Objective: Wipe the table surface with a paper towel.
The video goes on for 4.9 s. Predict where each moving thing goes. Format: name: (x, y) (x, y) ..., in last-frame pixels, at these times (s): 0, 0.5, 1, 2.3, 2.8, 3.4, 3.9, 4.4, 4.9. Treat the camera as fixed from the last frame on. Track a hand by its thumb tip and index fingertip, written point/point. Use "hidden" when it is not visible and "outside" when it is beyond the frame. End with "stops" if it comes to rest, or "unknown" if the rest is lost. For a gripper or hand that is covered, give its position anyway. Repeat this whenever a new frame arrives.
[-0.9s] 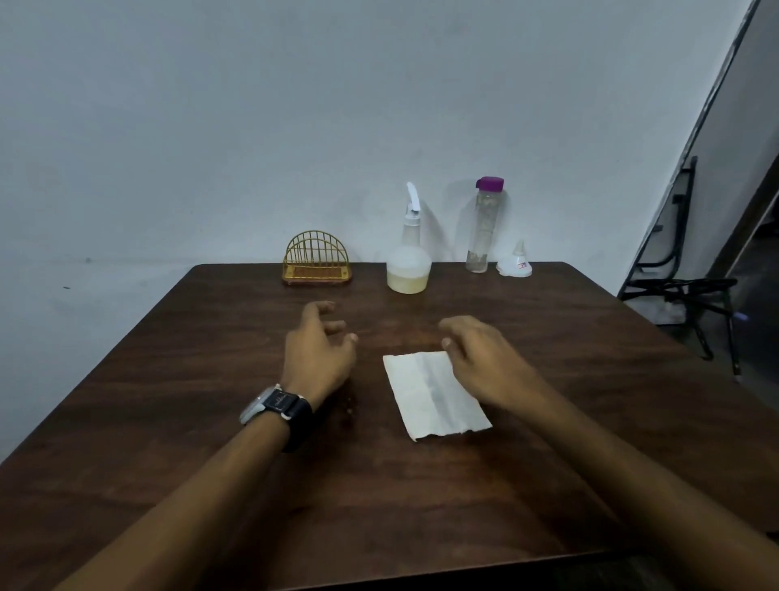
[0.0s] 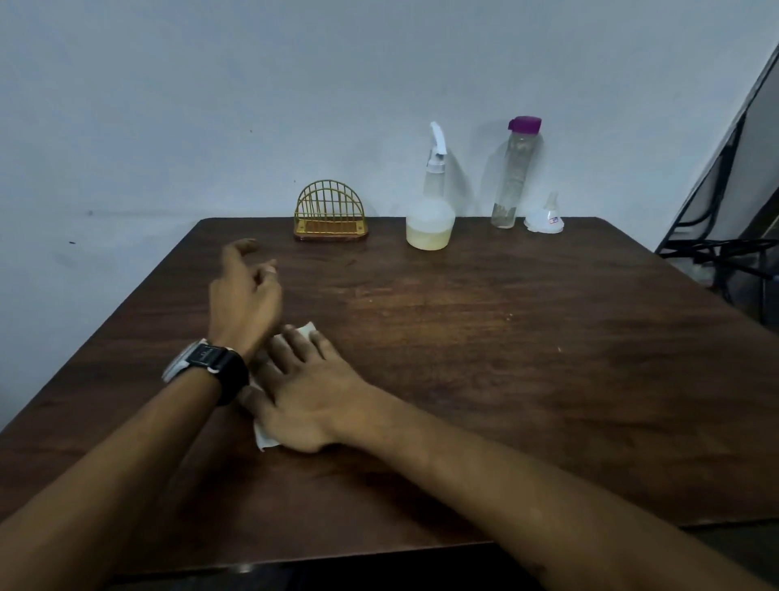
white paper towel: (287, 385) (530, 306) (516, 301) (416, 395) (444, 407) (663, 360) (516, 276) (329, 298) (323, 459)
left hand: (263, 271)/(256, 245) (315, 269)/(294, 241) (308, 265)/(298, 251) (333, 323)/(314, 301) (307, 317)/(288, 294) (376, 286)/(360, 267) (329, 275)/(318, 261) (266, 267)/(255, 254) (294, 275)/(283, 256)
right hand: (249, 386)/(257, 344) (503, 293)/(509, 277) (488, 286)/(506, 272) (372, 390)/(398, 346) (405, 404)/(414, 355) (626, 348)/(637, 322) (485, 266)/(507, 255) (289, 293)/(315, 269) (271, 450)/(300, 380)

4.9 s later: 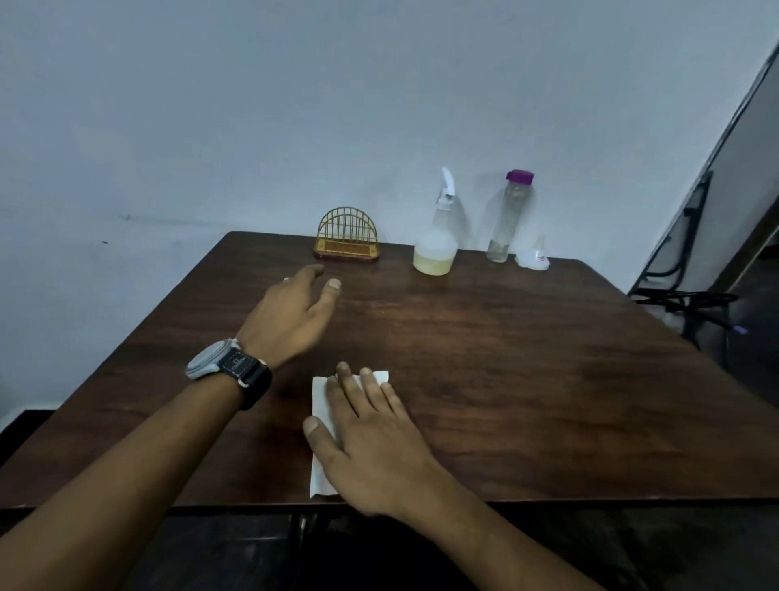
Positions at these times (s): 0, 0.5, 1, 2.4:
white paper towel: (348, 433) (361, 435) (377, 406) hidden
left hand: (336, 280)/(323, 266) (345, 381)/(335, 345) (372, 359)/(358, 332) unknown
right hand: (311, 417)/(330, 368) (368, 388)/(378, 377) (390, 349)/(393, 328) unknown

